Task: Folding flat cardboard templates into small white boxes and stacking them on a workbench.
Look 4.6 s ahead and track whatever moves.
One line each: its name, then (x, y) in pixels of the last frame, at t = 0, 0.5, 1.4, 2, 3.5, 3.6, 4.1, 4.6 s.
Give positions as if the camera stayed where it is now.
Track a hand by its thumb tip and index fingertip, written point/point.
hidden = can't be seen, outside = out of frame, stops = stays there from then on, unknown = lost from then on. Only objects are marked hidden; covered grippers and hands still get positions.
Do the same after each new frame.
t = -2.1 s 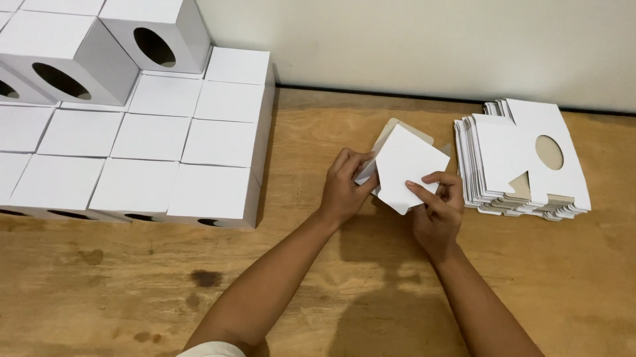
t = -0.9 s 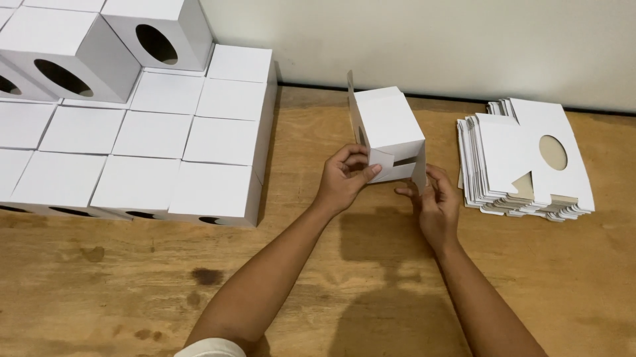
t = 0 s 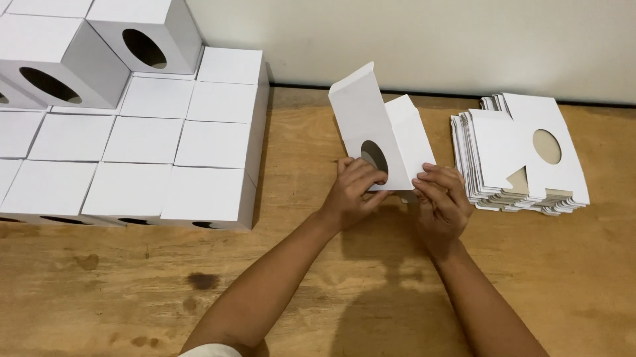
white cardboard box with oval window: (388, 145) (389, 143) (386, 146) (391, 149) (395, 147) (394, 147) (400, 147) (399, 155)
left hand: (392, 188)/(387, 183) (394, 187)/(383, 180) (378, 173)/(367, 162) (389, 186)/(377, 175) (392, 193)/(380, 180) (393, 195)/(381, 183) (393, 191)/(386, 163) (398, 195)/(392, 159)
right hand: (415, 184)/(414, 182) (429, 176)/(433, 168) (417, 188)/(425, 161) (401, 183)/(414, 179) (416, 177)/(423, 156) (420, 179)/(429, 159) (412, 181)/(422, 172) (396, 185)/(404, 178)

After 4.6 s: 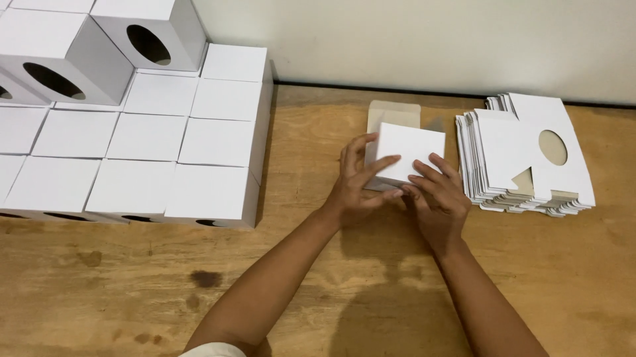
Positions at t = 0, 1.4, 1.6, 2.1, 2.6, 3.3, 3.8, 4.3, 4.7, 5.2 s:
left hand: (403, 195)/(398, 159) (372, 155)/(363, 129) (369, 157)/(364, 133) (380, 175)/(380, 146) (397, 184)/(401, 180) (405, 191)/(398, 196) (400, 190)/(394, 192) (403, 192)/(397, 188) (390, 180)/(377, 185) (386, 183)/(380, 172)
right hand: (401, 185)/(410, 178) (415, 181)/(419, 179) (419, 177)/(440, 158) (392, 200)/(436, 155) (404, 185)/(414, 161) (407, 186)/(405, 185) (429, 173)/(422, 182) (403, 185)/(401, 187) (403, 186)/(402, 184) (402, 187)/(405, 178)

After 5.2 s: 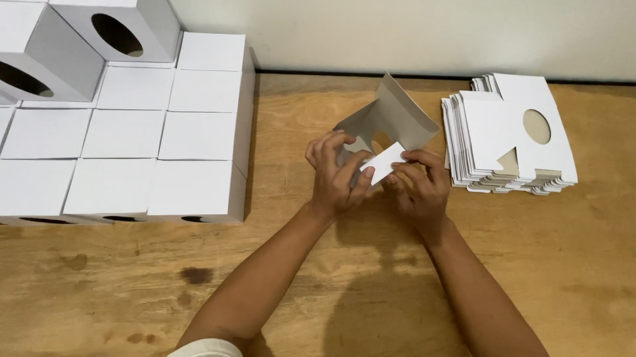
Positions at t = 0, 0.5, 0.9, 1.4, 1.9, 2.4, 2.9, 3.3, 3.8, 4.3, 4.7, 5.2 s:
white cardboard box with oval window: (380, 145) (385, 146) (386, 153) (391, 157) (387, 149) (384, 143) stops
left hand: (373, 169)/(367, 159) (360, 160)/(357, 151) (353, 150)/(347, 125) (383, 189)/(367, 144) (380, 185)/(366, 138) (369, 181)/(362, 136) (365, 176)/(360, 136) (371, 179)/(365, 137) (373, 183)/(366, 138) (373, 178)/(362, 136) (373, 178)/(362, 136) (378, 191)/(367, 136)
right hand: (389, 173)/(392, 164) (377, 198)/(395, 161) (395, 178)/(398, 162) (383, 184)/(386, 176) (389, 178)/(384, 172) (397, 166)/(387, 168) (394, 168)/(388, 167) (378, 176)/(378, 173) (376, 176)/(382, 179) (395, 171)/(401, 169) (398, 172)/(407, 173) (390, 178)/(402, 163)

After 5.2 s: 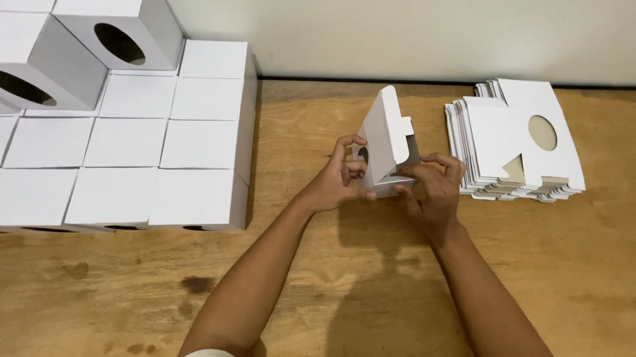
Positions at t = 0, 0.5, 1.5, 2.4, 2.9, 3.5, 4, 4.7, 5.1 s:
white cardboard box with oval window: (387, 153) (388, 153) (380, 169) (390, 179) (381, 171) (387, 159) (386, 159) (394, 163) (393, 163)
left hand: (380, 200)/(368, 144) (376, 198)/(367, 144) (361, 161)/(363, 144) (344, 166)/(366, 161) (352, 150)/(355, 148) (386, 178)/(388, 169) (380, 178)/(383, 168) (387, 185)/(389, 155) (391, 185)/(389, 159)
right hand: (392, 187)/(404, 171) (396, 186)/(397, 166) (415, 193)/(421, 164) (452, 185)/(437, 159) (395, 183)/(400, 167) (398, 170)/(398, 169) (411, 171)/(410, 165) (386, 180)/(376, 184) (389, 181)/(393, 172)

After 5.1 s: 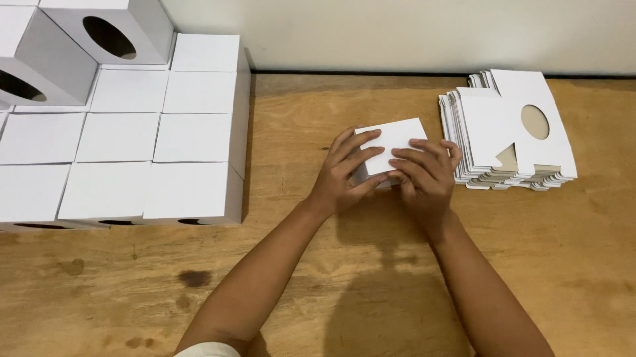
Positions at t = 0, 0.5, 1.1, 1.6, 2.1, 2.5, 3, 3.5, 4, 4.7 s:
left hand: (386, 175)/(385, 150) (377, 181)/(376, 164) (379, 165)/(377, 156) (380, 171)/(378, 156) (380, 169)/(379, 158) (376, 165)/(378, 158) (386, 202)/(383, 133) (381, 194)/(368, 125) (373, 176)/(353, 120) (373, 180)/(355, 122)
right hand: (385, 171)/(389, 162) (418, 167)/(424, 134) (407, 159)/(408, 156) (393, 165)/(397, 153) (391, 162)/(393, 157) (396, 159)/(397, 152) (431, 148)/(426, 148) (442, 153)/(440, 141) (402, 170)/(404, 151) (402, 176)/(391, 158)

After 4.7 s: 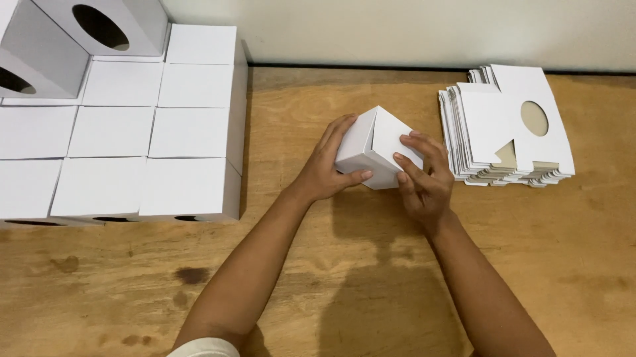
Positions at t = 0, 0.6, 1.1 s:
left hand: (373, 177)/(356, 118) (360, 157)/(349, 122) (352, 149)/(354, 121)
right hand: (403, 174)/(392, 156) (374, 183)/(364, 165) (380, 168)/(366, 158)

